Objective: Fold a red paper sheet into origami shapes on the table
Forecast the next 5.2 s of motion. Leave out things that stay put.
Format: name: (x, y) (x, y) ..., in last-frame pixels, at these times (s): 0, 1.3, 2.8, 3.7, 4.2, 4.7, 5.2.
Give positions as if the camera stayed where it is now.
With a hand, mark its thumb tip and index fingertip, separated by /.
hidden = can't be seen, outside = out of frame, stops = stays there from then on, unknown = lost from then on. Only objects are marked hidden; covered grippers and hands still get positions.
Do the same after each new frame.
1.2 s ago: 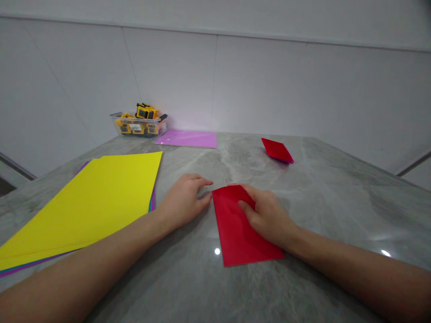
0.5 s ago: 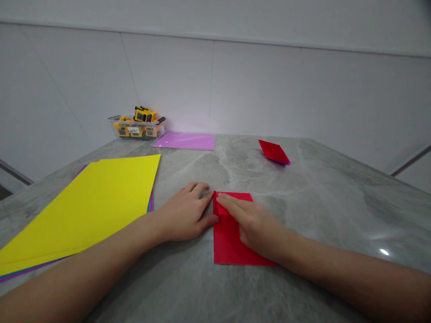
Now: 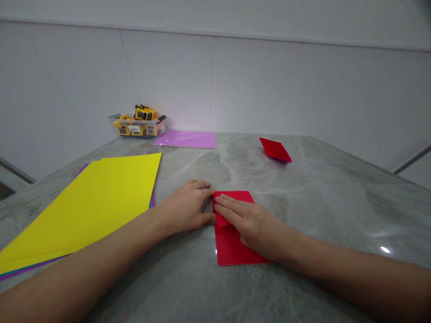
left hand: (216, 218)/(217, 197) (232, 241)/(216, 191) (226, 239)/(216, 190) stops
right hand: (235, 218)/(214, 208) (230, 224)/(219, 209) (228, 227)/(219, 212) (231, 210)/(217, 195) (233, 218)/(215, 199) (237, 220)/(215, 199) (232, 214)/(216, 192)

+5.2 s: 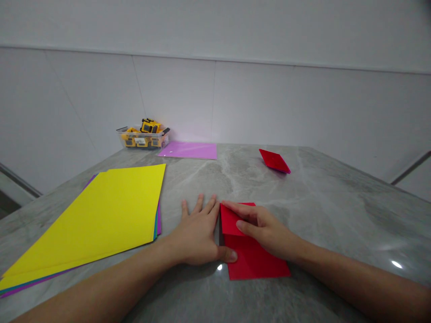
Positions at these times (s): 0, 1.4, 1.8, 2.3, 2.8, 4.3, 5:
red rectangular folded paper sheet: (247, 240) (248, 240) (248, 240) (248, 241) (248, 241) (240, 235) (246, 213)
left hand: (239, 260)/(223, 200) (235, 265)/(224, 202) (236, 271)/(224, 202) (231, 243)/(223, 201) (230, 243)/(223, 202) (227, 196)/(226, 200) (236, 206)/(236, 231)
right hand: (237, 225)/(220, 203) (239, 240)/(221, 221) (238, 241)/(221, 221) (238, 238)/(221, 222) (243, 256)/(222, 224) (236, 226)/(238, 186) (242, 206)/(235, 205)

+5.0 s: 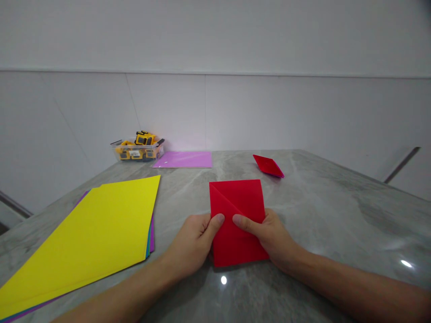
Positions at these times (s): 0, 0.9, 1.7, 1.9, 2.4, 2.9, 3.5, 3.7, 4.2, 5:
red rectangular folded paper sheet: (238, 223) (233, 228) (226, 240) (224, 243) (230, 230) (231, 228) (236, 278) (236, 276) (229, 237) (230, 247)
left hand: (227, 216)/(229, 242) (224, 219)/(228, 240) (212, 199)/(218, 212) (210, 199)/(215, 214) (215, 199)/(224, 216) (222, 210)/(225, 225) (233, 240)/(218, 260) (233, 236)/(215, 254) (223, 216)/(218, 220) (218, 219)/(216, 231)
right hand: (234, 216)/(228, 215) (237, 224)/(226, 217) (227, 233)/(220, 236) (225, 235)/(219, 240) (232, 223)/(225, 223) (237, 220)/(227, 214) (242, 240)/(226, 235) (240, 233)/(231, 232) (245, 216)/(240, 213) (247, 224)/(239, 219)

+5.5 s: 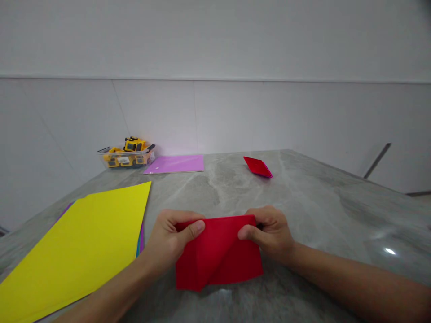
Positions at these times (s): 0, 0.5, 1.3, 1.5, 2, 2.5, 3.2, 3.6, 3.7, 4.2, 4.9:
red rectangular folded paper sheet: (219, 252) (216, 263) (213, 261) (214, 261) (218, 263) (213, 244) (217, 251) (218, 256) (218, 254) (221, 258) (224, 275)
left hand: (207, 224)/(208, 233) (209, 228)/(210, 235) (211, 227)/(208, 243) (212, 228)/(210, 244) (212, 227)/(212, 241) (207, 215)/(208, 226) (212, 220)/(213, 234) (213, 222)/(212, 239) (213, 222)/(213, 240) (213, 226)/(210, 249) (223, 246)/(210, 267)
right hand: (233, 231)/(254, 242) (236, 241)/(217, 227) (234, 242)/(239, 250) (234, 243)/(245, 256) (232, 233)/(246, 255) (224, 224)/(222, 233) (227, 226)/(216, 226) (228, 229)/(219, 232) (227, 230)/(220, 232) (238, 232)/(244, 250) (229, 242)/(232, 249)

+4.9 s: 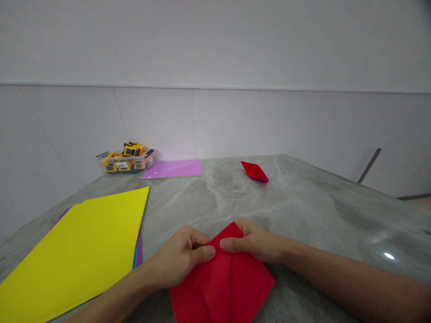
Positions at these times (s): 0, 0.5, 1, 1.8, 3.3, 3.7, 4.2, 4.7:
red rectangular folded paper sheet: (222, 280) (222, 241) (227, 248) (214, 264) (209, 258) (211, 243) (205, 234) (206, 236)
left hand: (221, 250)/(208, 272) (214, 223)/(208, 246) (215, 231)/(213, 252) (208, 222)/(207, 238) (206, 224)/(204, 236) (208, 219)/(206, 230) (204, 211)/(203, 224) (194, 205)/(202, 220)
right hand: (226, 246)/(230, 254) (222, 218)/(217, 214) (223, 221)/(222, 215) (212, 244)/(206, 231) (216, 252)/(207, 252) (213, 236)/(214, 244) (214, 239)/(223, 267) (214, 242)/(229, 268)

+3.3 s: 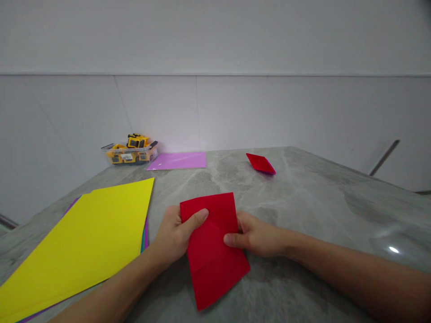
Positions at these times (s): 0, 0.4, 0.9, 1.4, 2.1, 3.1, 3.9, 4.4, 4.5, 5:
red rectangular folded paper sheet: (214, 247) (216, 233) (210, 224) (210, 225) (209, 234) (205, 243) (215, 227) (214, 239) (214, 241) (203, 241)
left hand: (211, 213)/(208, 225) (212, 209)/(210, 220) (208, 201)/(208, 214) (198, 195)/(206, 210) (207, 202)/(206, 201) (190, 192)/(190, 207) (212, 210)/(213, 209) (205, 199)/(206, 219) (205, 199)/(203, 220) (202, 200)/(198, 220)
right hand: (221, 242)/(212, 241) (218, 226)/(219, 234) (218, 228)/(228, 255) (219, 232)/(233, 257) (219, 238)/(238, 266) (219, 246)/(237, 273) (224, 232)/(237, 256) (218, 267)/(218, 252) (219, 267)/(223, 256) (222, 226)/(227, 236)

